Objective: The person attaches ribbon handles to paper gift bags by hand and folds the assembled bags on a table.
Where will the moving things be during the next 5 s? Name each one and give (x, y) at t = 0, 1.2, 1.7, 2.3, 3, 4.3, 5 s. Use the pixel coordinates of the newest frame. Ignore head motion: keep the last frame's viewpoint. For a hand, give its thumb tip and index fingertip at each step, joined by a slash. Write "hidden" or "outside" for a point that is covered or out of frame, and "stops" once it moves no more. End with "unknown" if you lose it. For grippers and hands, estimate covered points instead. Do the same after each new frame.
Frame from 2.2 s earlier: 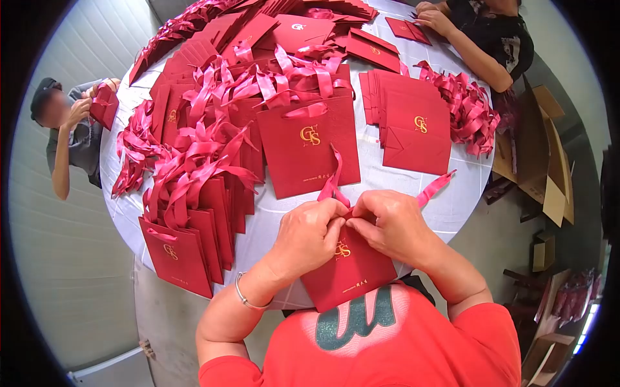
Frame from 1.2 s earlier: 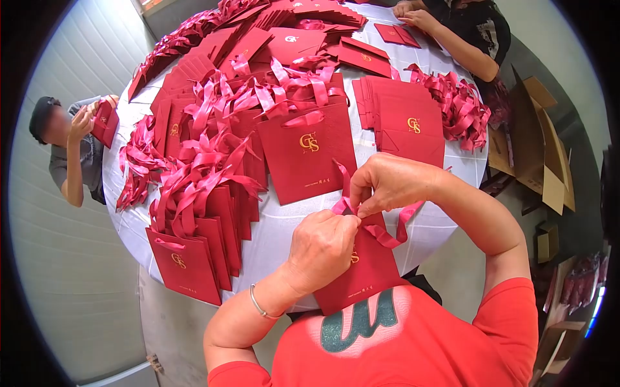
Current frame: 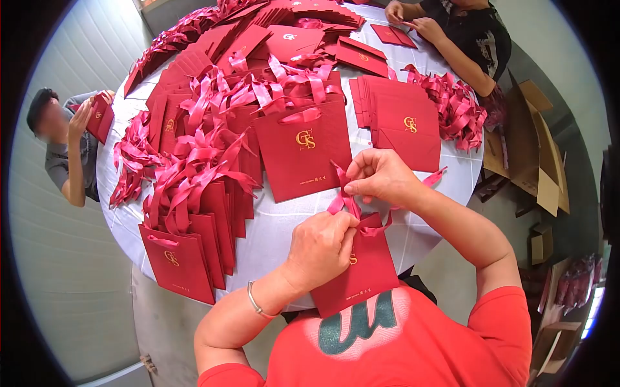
pink satin ribbon: (375, 229) (376, 228) (376, 227) (376, 227) (386, 229) (408, 247) (392, 214)
left hand: (351, 230)/(351, 225) (360, 234)/(352, 227) (357, 233)/(352, 222) (358, 232)/(354, 222) (368, 236)/(365, 226) (356, 229)/(350, 227) (342, 231)/(352, 221)
right hand: (344, 190)/(348, 180) (336, 157)/(341, 150) (368, 193)/(373, 178) (353, 205)/(372, 200) (364, 193)/(370, 193) (456, 275)/(448, 253) (416, 228)/(414, 214)

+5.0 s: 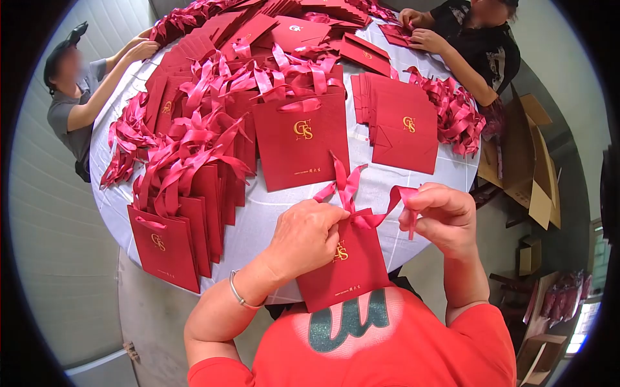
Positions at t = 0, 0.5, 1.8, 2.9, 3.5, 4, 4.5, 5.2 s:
pink satin ribbon: (387, 208) (350, 213) (353, 216) (353, 226) (371, 230) (339, 226) (344, 222) (337, 234)
left hand: (334, 224)/(344, 214) (331, 226)/(337, 216) (310, 234)/(317, 228) (320, 229)/(315, 225) (314, 224)/(318, 226) (304, 231)/(318, 231) (302, 234)/(314, 235) (318, 233)/(322, 234)
right hand: (411, 224)/(410, 209) (351, 219)/(353, 211) (355, 223)/(359, 218) (352, 234)/(357, 227) (381, 207)/(385, 203) (344, 230)/(344, 223) (348, 226)/(352, 219) (341, 235)/(339, 231)

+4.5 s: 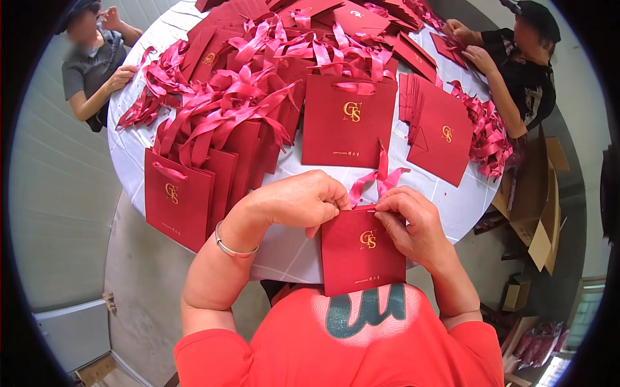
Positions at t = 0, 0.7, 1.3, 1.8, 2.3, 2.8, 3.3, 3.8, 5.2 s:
red paper gift bag with gold logo: (363, 249) (365, 247) (365, 246) (363, 246) (368, 250) (376, 253) stops
pink satin ribbon: (377, 211) (370, 221) (368, 223) (356, 210) (357, 207) (389, 241) (382, 248) (386, 237) (379, 227)
left hand: (333, 215)/(343, 218) (350, 216)/(352, 219) (355, 212)/(358, 215) (348, 212)/(353, 212) (341, 211)/(351, 215) (358, 227)/(358, 211) (360, 228)/(358, 211) (363, 230)/(378, 218) (365, 235)/(365, 228)
right hand: (380, 216)/(386, 210) (372, 224)/(374, 219) (373, 227)/(375, 222) (366, 225)/(366, 222) (358, 216)/(366, 209) (362, 212)/(356, 206) (356, 219)/(351, 207) (370, 172)/(374, 163) (389, 223)/(396, 223)

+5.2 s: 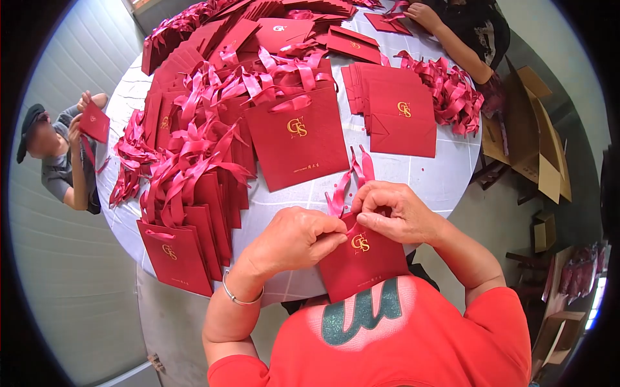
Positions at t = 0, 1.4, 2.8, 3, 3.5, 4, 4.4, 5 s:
pink satin ribbon: (353, 228) (359, 236) (372, 239) (365, 235) (364, 228) (359, 230) (350, 233) (349, 219)
left hand: (341, 240)/(339, 233) (338, 243)/(337, 237) (344, 248)/(346, 242) (343, 245)/(345, 239) (344, 242)/(343, 229) (339, 223)/(316, 217) (327, 193)/(330, 193) (314, 178)/(318, 178)
right hand: (361, 222)/(369, 219) (345, 220)/(339, 218) (334, 219)/(344, 221) (337, 180)/(344, 187) (362, 164)/(369, 169) (384, 202)/(387, 198) (373, 206)/(378, 208) (373, 207)/(382, 210)

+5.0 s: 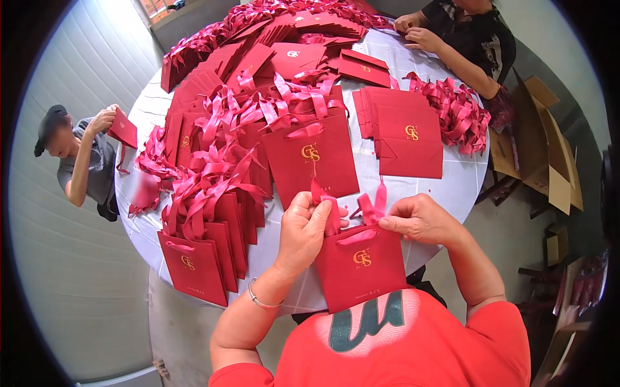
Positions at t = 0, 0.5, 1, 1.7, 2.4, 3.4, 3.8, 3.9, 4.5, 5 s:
red paper gift bag with gold logo: (361, 266) (321, 171) (308, 174) stops
pink satin ribbon: (357, 238) (318, 154) (302, 146) stops
red paper gift bag with folded base: (410, 135) (410, 135) (410, 135) (417, 135) (424, 142) (412, 169) (404, 238) (395, 242) (357, 267) (358, 260)
left hand: (325, 200)/(329, 200) (246, 186)/(233, 163) (307, 199)/(258, 169) (332, 214)/(313, 177) (333, 214)/(331, 190) (334, 218)/(338, 200) (341, 225)/(343, 196) (342, 227)/(344, 196) (341, 224)/(343, 209) (354, 230)/(348, 227)
right hand: (379, 227)/(389, 230) (345, 150)/(349, 136) (363, 119)/(367, 106) (374, 139)/(386, 111) (413, 117)/(418, 91) (434, 163)/(440, 154) (437, 221)/(442, 214) (424, 223)/(427, 213) (343, 237)/(348, 227) (459, 141)/(466, 138)

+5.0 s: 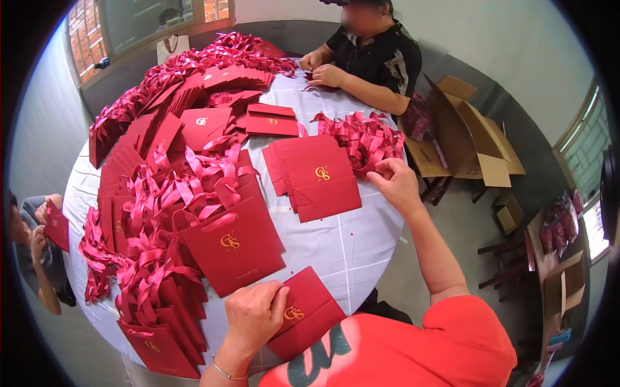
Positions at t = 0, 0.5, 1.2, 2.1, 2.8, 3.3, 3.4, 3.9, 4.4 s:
red paper gift bag with folded base: (297, 315) (292, 317) (279, 318) (282, 320) (283, 321) (282, 322) (282, 324) (285, 326) (287, 328)
pink satin ribbon: (376, 172) (325, 219) (327, 234) (321, 249) (314, 255) (317, 254) (319, 250) (299, 288) (322, 293)
left hand: (286, 290)/(280, 289) (284, 292)/(275, 290) (263, 290)/(261, 285) (270, 289)/(276, 287) (268, 290)/(275, 290) (267, 290)/(272, 289) (267, 292)/(273, 290) (279, 298)/(276, 293) (293, 307)/(283, 302)
right hand: (372, 174)/(379, 169) (332, 224)/(331, 222) (311, 263)/(291, 255) (292, 292)/(287, 286) (281, 295)/(282, 292) (273, 299)/(275, 292) (277, 291)/(278, 287) (277, 283)/(273, 276) (292, 297)/(275, 294)

